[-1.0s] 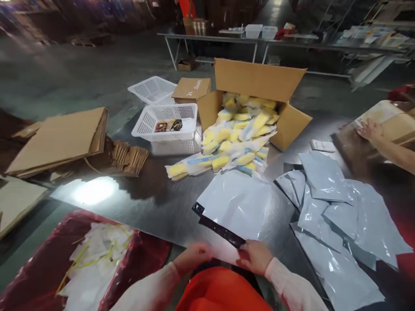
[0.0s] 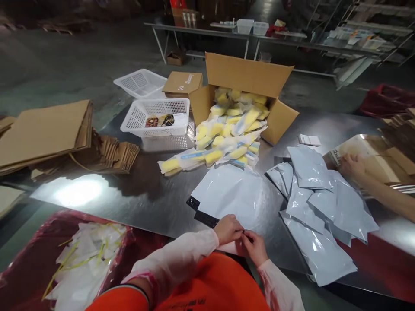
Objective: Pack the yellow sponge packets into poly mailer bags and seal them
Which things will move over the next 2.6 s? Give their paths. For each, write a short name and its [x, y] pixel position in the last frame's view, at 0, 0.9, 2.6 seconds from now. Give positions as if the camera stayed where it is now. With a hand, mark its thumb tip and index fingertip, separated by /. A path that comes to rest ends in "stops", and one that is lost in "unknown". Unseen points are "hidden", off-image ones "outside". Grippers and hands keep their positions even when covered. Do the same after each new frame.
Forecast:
light gray poly mailer: [233, 198] [235, 204] [245, 207]
right hand: [241, 233]/[239, 237] [259, 226]/[251, 221] [269, 212]/[269, 220]

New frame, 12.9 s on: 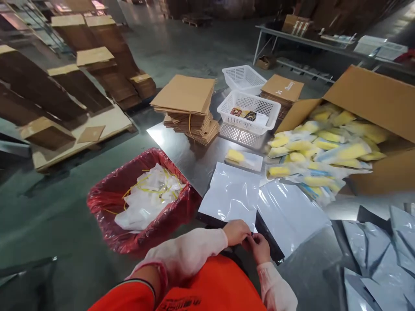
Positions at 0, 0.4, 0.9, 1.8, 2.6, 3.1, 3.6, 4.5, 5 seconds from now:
light gray poly mailer: [230, 196] [230, 197] [231, 195] [230, 197] [234, 200] [235, 200] [231, 196] [215, 195] [316, 226]
left hand: [247, 234]/[250, 238] [248, 241]/[250, 238] [244, 233]/[247, 230] [245, 235]/[247, 234] unknown
right hand: [245, 234]/[249, 238] [248, 236]/[253, 227] [248, 233]/[249, 217] [245, 237]/[250, 226] [252, 220]/[245, 218] [252, 220]/[249, 217] [250, 203]/[249, 211] [233, 195]/[248, 184] [388, 254]/[369, 249]

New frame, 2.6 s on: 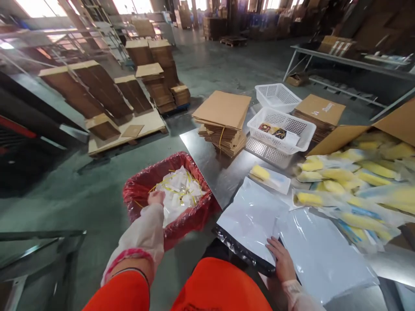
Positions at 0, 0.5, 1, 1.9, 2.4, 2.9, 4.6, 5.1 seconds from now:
light gray poly mailer: [251, 221] [253, 220] [250, 214] [240, 213] [371, 287] outside stops
light gray poly mailer: [324, 255] [324, 255] [324, 255] [324, 255] [324, 255] [328, 256] [385, 279] [262, 201]
right hand: [272, 251]/[264, 246] [273, 252]/[269, 247] [272, 230]/[269, 239] [254, 217]/[271, 208] outside [298, 287]/[291, 266] [307, 273]/[296, 261] [249, 231]/[246, 220]

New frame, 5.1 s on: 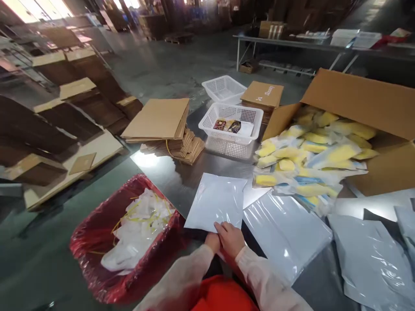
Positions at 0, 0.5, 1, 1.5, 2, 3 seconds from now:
left hand: [214, 225]/[221, 245] [227, 240]/[229, 243] [232, 245]/[232, 249] [202, 227]/[202, 233] [162, 201]/[159, 202] [193, 197]/[189, 207]
right hand: [218, 234]/[214, 224] [231, 250]/[236, 256] [232, 247]/[235, 257] [240, 222]/[230, 218] [244, 226]/[233, 223] [237, 213]/[241, 225]

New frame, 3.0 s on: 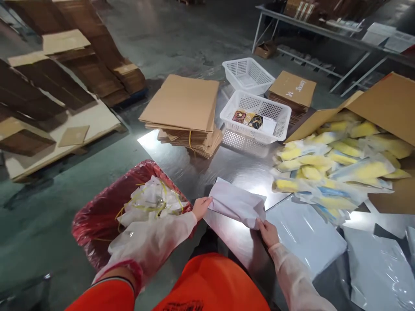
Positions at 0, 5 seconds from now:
light gray poly mailer: [306, 235] [222, 201]
right hand: [257, 218]/[259, 230] [235, 195]/[232, 184]

